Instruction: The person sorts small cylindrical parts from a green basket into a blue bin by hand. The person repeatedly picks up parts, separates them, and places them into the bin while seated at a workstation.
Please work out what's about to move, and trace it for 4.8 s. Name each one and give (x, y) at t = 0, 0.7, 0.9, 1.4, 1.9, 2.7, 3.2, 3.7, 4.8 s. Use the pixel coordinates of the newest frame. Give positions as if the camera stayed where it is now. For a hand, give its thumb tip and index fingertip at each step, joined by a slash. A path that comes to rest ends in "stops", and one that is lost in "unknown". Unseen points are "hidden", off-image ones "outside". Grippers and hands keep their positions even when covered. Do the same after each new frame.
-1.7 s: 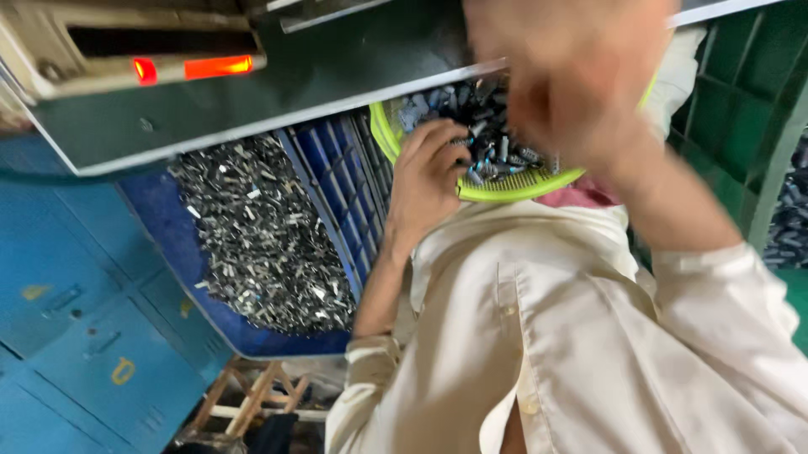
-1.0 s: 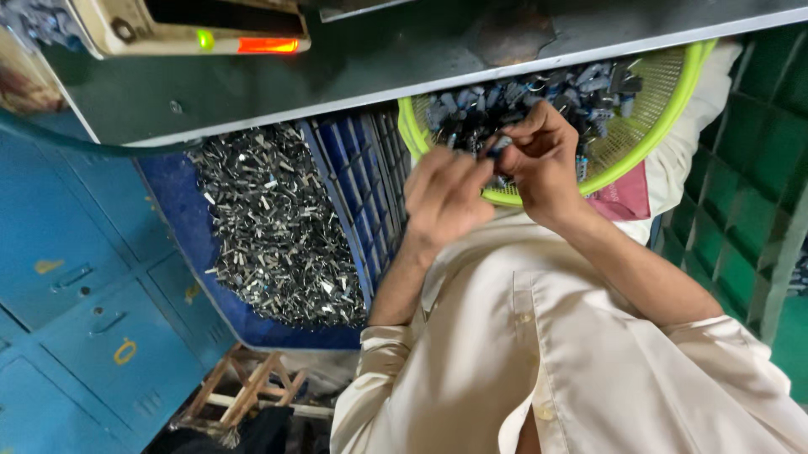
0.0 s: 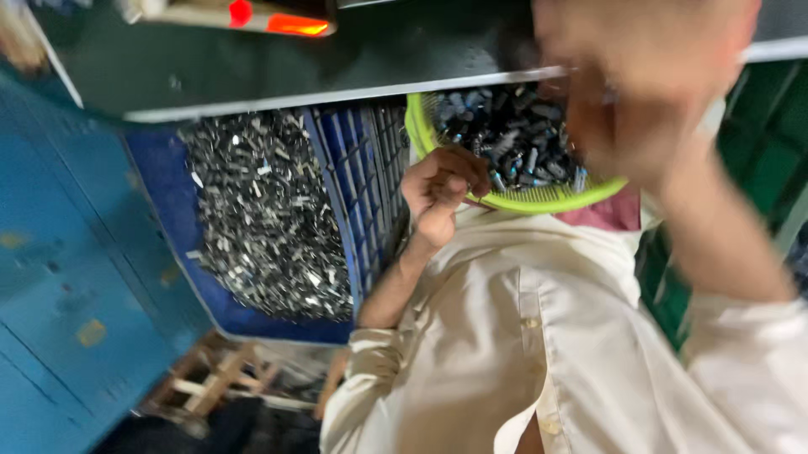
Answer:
small gray-blue cylindrical capacitor: hidden hidden hidden hidden hidden (543, 154) (569, 124) hidden hidden
left hand: (456, 181)/(472, 177) (503, 166)/(497, 153) (459, 216)/(451, 203) (495, 163)/(494, 150) (550, 137)/(567, 115) (517, 169)/(510, 150) (476, 192)/(470, 185) (421, 180)/(463, 175) (494, 172)/(487, 167)
right hand: (550, 131)/(574, 62) (535, 152)/(570, 141) (536, 147)/(563, 138) unknown

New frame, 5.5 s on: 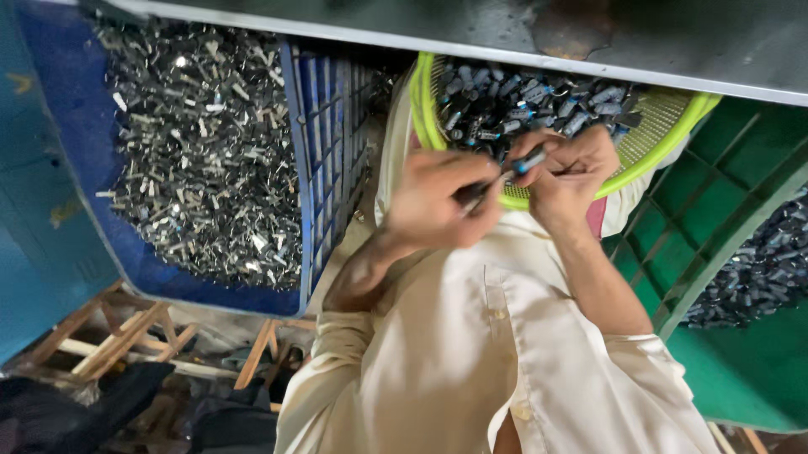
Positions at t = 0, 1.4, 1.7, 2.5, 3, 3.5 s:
small black strip: hidden hidden hidden (475, 222) (460, 194) hidden
left hand: (491, 192)/(482, 189) (466, 170)/(491, 161) (486, 173)/(497, 164) (501, 203)/(503, 188) (441, 176)/(458, 176) (447, 177)/(458, 179)

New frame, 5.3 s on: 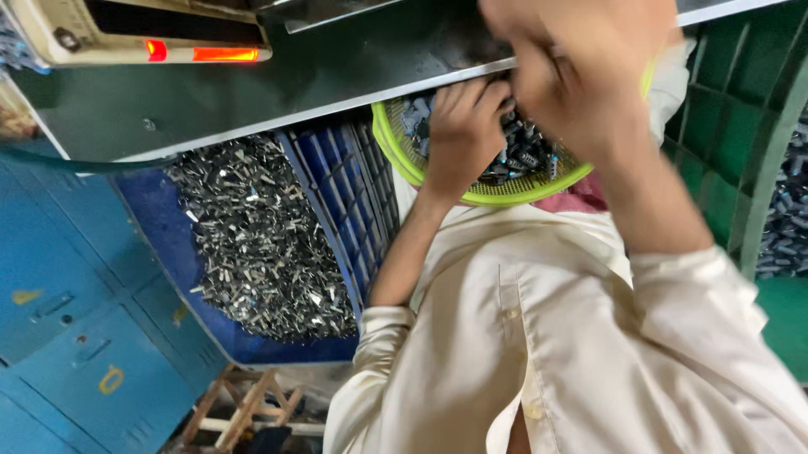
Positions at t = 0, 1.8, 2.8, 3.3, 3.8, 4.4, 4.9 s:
left hand: (506, 102)/(509, 80) (447, 185)/(464, 196) (409, 269)/(411, 238) (485, 172)/(479, 154) (493, 134)/(501, 107) (474, 175)/(475, 154) (436, 162)/(433, 156)
right hand: (525, 44)/(519, 36) (488, 114)/(502, 85) (518, 93)/(548, 80) unknown

